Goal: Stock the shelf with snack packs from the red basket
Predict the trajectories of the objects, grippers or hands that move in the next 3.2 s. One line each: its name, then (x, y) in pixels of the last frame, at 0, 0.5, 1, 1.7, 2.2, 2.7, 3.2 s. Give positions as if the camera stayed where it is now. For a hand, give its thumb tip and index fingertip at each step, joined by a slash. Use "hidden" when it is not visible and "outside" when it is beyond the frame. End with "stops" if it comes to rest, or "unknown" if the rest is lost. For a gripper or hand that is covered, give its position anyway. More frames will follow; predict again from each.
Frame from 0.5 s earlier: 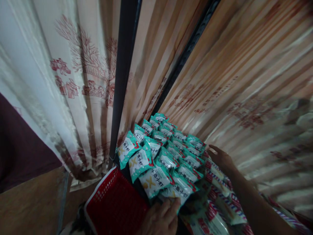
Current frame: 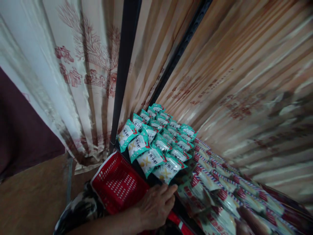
white snack pack with striped edge: (194, 196) (192, 193) (191, 190) stops
left hand: (170, 207)/(174, 197) (175, 222)/(181, 208) (171, 209)/(181, 193) (168, 208)/(177, 193) (168, 208)/(176, 192) (169, 206)/(177, 191) (169, 205)/(176, 191)

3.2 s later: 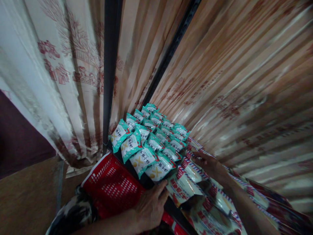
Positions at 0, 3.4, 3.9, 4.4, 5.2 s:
white snack pack with striped edge: (210, 220) (210, 220) (210, 220) (216, 231) (205, 217)
left hand: (161, 206)/(169, 190) (165, 202)/(170, 189) (171, 225)/(180, 207) outside outside
right hand: (194, 159)/(192, 155) (196, 144)/(195, 145) (244, 202)/(243, 194) outside/(222, 228) (242, 232)/(238, 213)

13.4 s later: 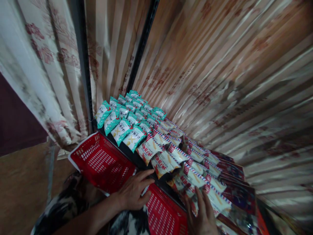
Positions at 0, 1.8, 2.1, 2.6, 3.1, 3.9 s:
white snack pack with striped edge: (188, 183) (188, 183) (188, 183) (183, 176) (185, 178) (181, 181)
left hand: (149, 191)/(156, 181) (156, 177)/(162, 167) (156, 177)/(163, 171) (157, 177)/(164, 171) (157, 178)/(164, 170) (155, 175)/(163, 170)
right hand: (186, 198)/(195, 185) (170, 169)/(169, 161) (189, 189)/(198, 179) (179, 187)/(188, 179) (183, 188)/(193, 180) (188, 163)/(189, 154)

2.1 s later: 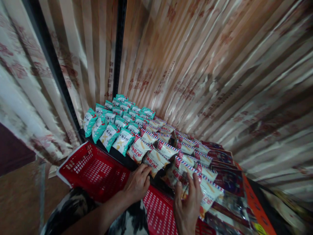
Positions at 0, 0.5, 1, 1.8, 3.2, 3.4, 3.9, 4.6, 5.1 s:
white snack pack with striped edge: (177, 175) (175, 172) (176, 173) (171, 177) stops
left hand: (147, 177)/(153, 170) (148, 178)/(154, 169) (148, 178)/(154, 169) (146, 175)/(153, 169) (146, 173)/(148, 156) (146, 173)/(148, 157) (147, 173)/(149, 157) (147, 174)/(150, 162) (148, 175)/(153, 173)
right hand: (178, 184)/(186, 172) (171, 184)/(180, 174) (174, 184)/(182, 174) (176, 158)/(177, 148) (167, 145)/(168, 143) (167, 143)/(168, 142) (166, 146)/(167, 145) (168, 147)/(169, 141) (182, 192)/(188, 180)

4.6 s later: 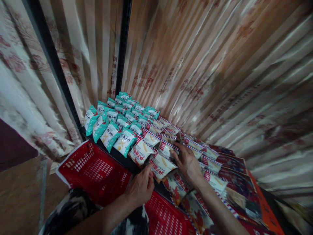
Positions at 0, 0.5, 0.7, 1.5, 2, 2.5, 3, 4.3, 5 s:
white snack pack with striped edge: (177, 185) (177, 185) (181, 182) (179, 177) stops
white snack pack with striped edge: (198, 210) (198, 210) (198, 210) (198, 210) (204, 215) (204, 210) stops
left hand: (150, 180)/(154, 166) (151, 180)/(156, 179) (151, 181)/(156, 181) (152, 183)/(158, 181) (150, 190)/(157, 188) (157, 208)/(166, 203) (160, 200)/(168, 187) (174, 188)/(171, 175) (172, 188)/(169, 173)
right hand: (174, 151)/(175, 144) (190, 204)/(196, 189) (183, 195)/(191, 182) (183, 195)/(185, 183) (207, 179)/(203, 168) (198, 165)/(193, 161) (200, 160)/(195, 158) (202, 150)/(195, 146) (196, 146)/(194, 149)

